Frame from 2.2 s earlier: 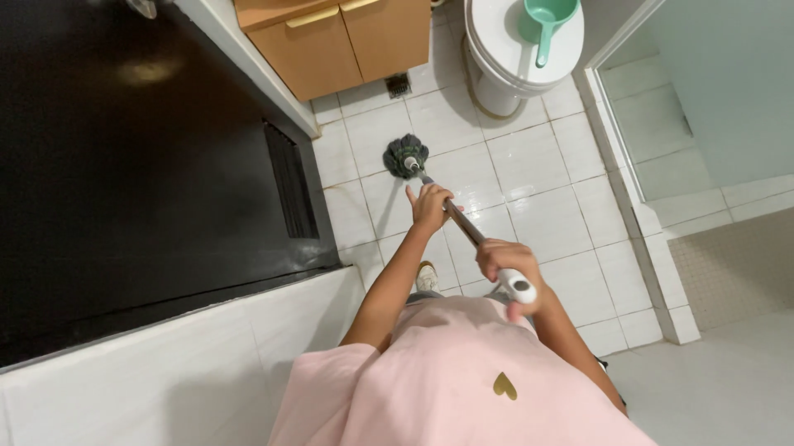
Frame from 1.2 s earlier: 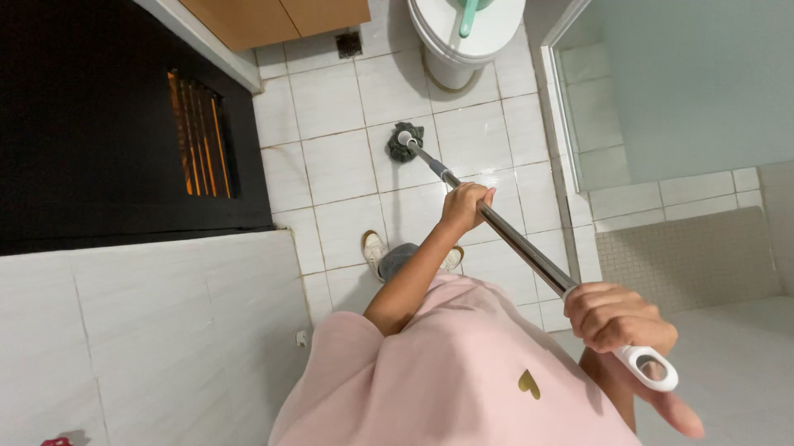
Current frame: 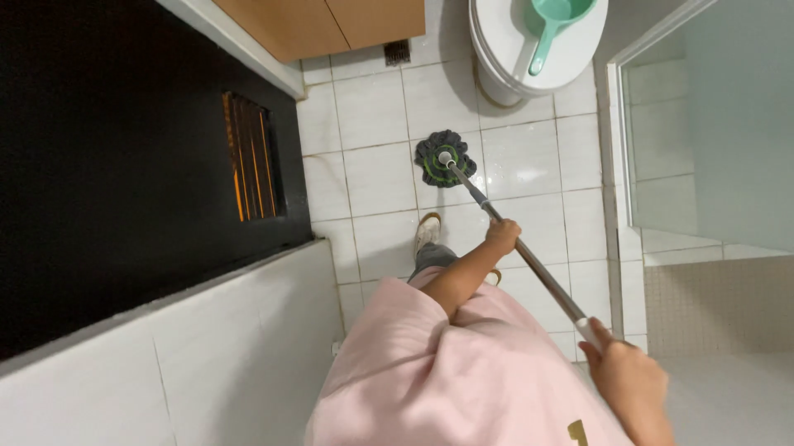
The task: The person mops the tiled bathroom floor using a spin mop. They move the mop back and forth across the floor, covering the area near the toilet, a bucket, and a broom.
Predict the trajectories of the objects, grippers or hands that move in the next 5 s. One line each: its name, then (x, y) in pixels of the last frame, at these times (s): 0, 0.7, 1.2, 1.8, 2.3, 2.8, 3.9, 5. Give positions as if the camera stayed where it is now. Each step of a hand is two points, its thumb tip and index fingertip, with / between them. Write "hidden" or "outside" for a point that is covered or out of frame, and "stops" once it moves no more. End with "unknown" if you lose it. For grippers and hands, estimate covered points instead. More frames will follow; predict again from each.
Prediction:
long-handled mop with gray and green head: (490, 212) (434, 114) (470, 150) (557, 209) (535, 178) (481, 99) (569, 238) (476, 186)
left hand: (514, 236)/(518, 238) (452, 177)/(447, 137) (508, 189)/(509, 186) (581, 247)/(588, 232) (570, 242)/(562, 207) (487, 200)/(471, 181) (626, 260)/(605, 263) (516, 259)/(524, 233)
right hand: (586, 344)/(596, 320) (481, 208)/(488, 186) (570, 279)/(576, 250) (691, 349)/(675, 313) (614, 297)/(608, 273) (529, 195)/(524, 167) (771, 408)/(740, 359) (538, 281)/(536, 254)

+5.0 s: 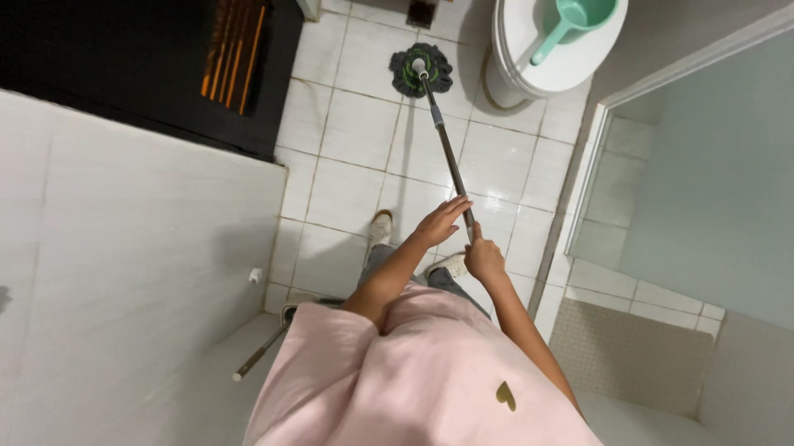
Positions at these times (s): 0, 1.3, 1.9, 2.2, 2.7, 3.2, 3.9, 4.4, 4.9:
long-handled mop with gray and green head: (444, 138) (351, 105) (307, 156) (265, 126) (248, 23) (302, 5) outside (284, 121) (358, 163)
left hand: (456, 227)/(471, 204) (390, 201)/(378, 208) (237, 270)/(244, 284) (181, 262)/(195, 273) (201, 125)/(211, 150) (240, 51)/(247, 83) (225, 64)/(215, 91) (184, 205)/(176, 222) (332, 276)/(348, 247)
right hand: (466, 246)/(475, 223) (385, 166)/(412, 130) (321, 173)/(333, 177) (290, 148)/(301, 153) (278, 82)/(293, 86) (318, 72)/(329, 67) (325, 65)/(337, 67) (300, 160)/(312, 158) (355, 196)/(367, 186)

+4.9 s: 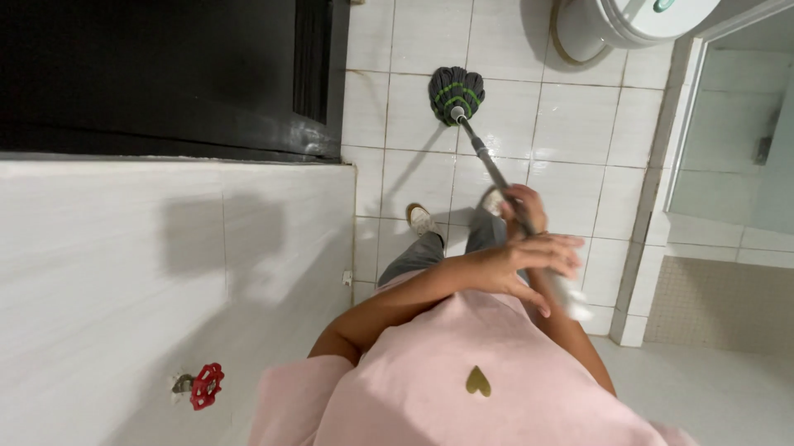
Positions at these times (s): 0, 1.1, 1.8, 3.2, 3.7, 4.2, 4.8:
long-handled mop with gray and green head: (491, 168) (547, 187) (535, 195) (539, 172) (542, 185) (533, 173) (535, 173)
left hand: (548, 311)/(558, 279) (478, 205)/(483, 206) (459, 151)/(460, 158) (522, 112)/(520, 120) (516, 124)/(514, 133) (508, 123)/(509, 131) (517, 120)/(513, 128)
right hand: (495, 204)/(503, 191) (542, 189)/(561, 183) (529, 196)/(527, 198) (526, 150)/(524, 156) (546, 163)/(543, 182) (531, 161)/(538, 181) (538, 152)/(535, 167)

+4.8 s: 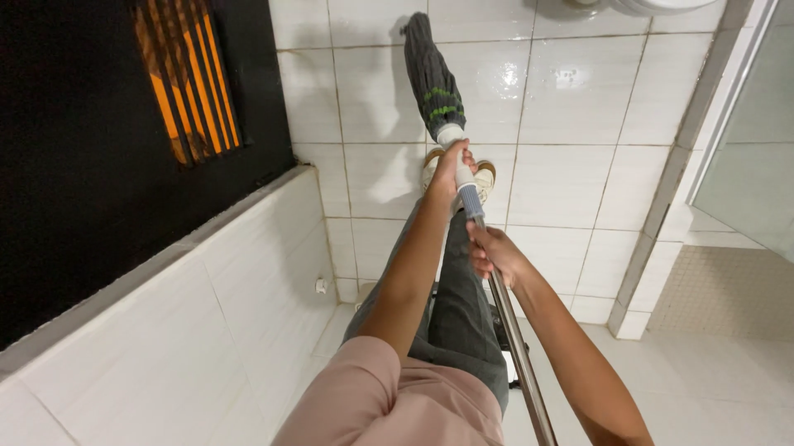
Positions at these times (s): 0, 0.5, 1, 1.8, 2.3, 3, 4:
long-handled mop with gray and green head: (480, 227) (501, 301) (478, 257) (476, 287) (470, 273) (481, 248) (479, 242)
left hand: (469, 138)/(465, 148) (454, 155)/(454, 164) (467, 179)/(467, 189) (435, 168)/(431, 169) (434, 144)/(417, 147) (475, 182)/(474, 195) (472, 169)/(469, 180)
right hand: (470, 221)/(468, 238) (492, 307)/(506, 308) (470, 261)/(483, 262) (474, 278)/(469, 289) (471, 260)/(467, 277) (474, 234)/(480, 239) (487, 272)/(488, 291)

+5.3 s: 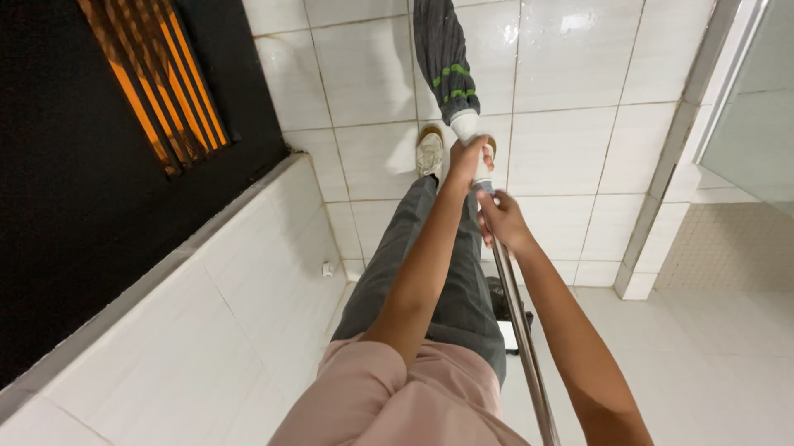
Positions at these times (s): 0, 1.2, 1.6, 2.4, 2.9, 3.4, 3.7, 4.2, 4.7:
long-handled mop with gray and green head: (493, 223) (483, 216) (480, 173) (500, 126) (505, 143) (511, 157) (489, 153) (508, 172) (520, 171)
left hand: (490, 135)/(486, 139) (477, 126)/(473, 132) (477, 120)/(468, 116) (476, 73)/(462, 75) (472, 35)/(469, 39) (466, 30)/(461, 34) (460, 56)/(453, 57) (468, 79)/(463, 83) (431, 78)/(423, 87)
right hand: (487, 185)/(474, 201) (462, 190)/(466, 204) (469, 175)/(484, 168) (503, 109)/(508, 112) (488, 142)/(501, 155) (498, 175)/(530, 187) (472, 154)/(480, 166) (497, 141)/(510, 181) (463, 215)/(471, 202)

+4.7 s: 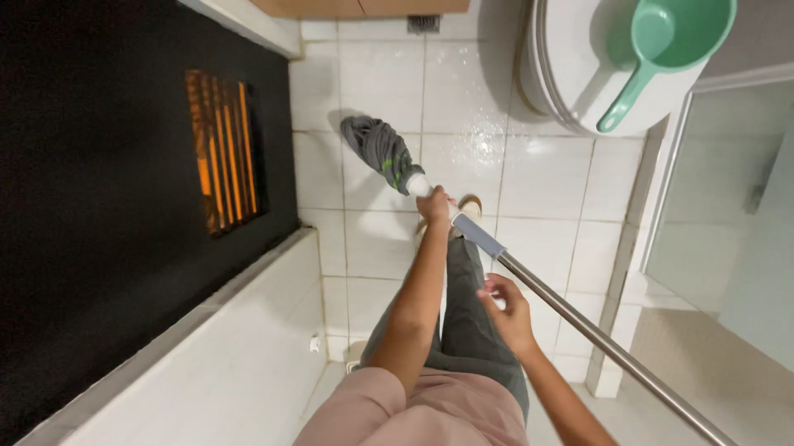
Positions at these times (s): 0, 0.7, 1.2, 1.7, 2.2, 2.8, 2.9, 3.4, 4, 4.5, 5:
long-handled mop with gray and green head: (509, 263) (536, 227) (605, 260) (665, 309) (719, 363) (714, 385) (746, 436) (674, 348) (654, 410) (587, 418) (556, 341)
left hand: (441, 183)/(433, 189) (379, 166)/(382, 158) (382, 212)/(384, 205) (447, 218)/(451, 209) (439, 271)/(444, 261) (473, 260)/(483, 249) (471, 261)/(479, 249) (623, 322)/(615, 286) (611, 293)/(598, 300) (583, 327)/(568, 329) (572, 285)/(556, 292)
right hand: (473, 293)/(479, 283) (566, 202)/(556, 226) (660, 232)/(634, 250) (706, 273)/(675, 300) (773, 341)/(741, 357) (763, 361)/(757, 397) outside (745, 401)/(736, 421) outside outside outside

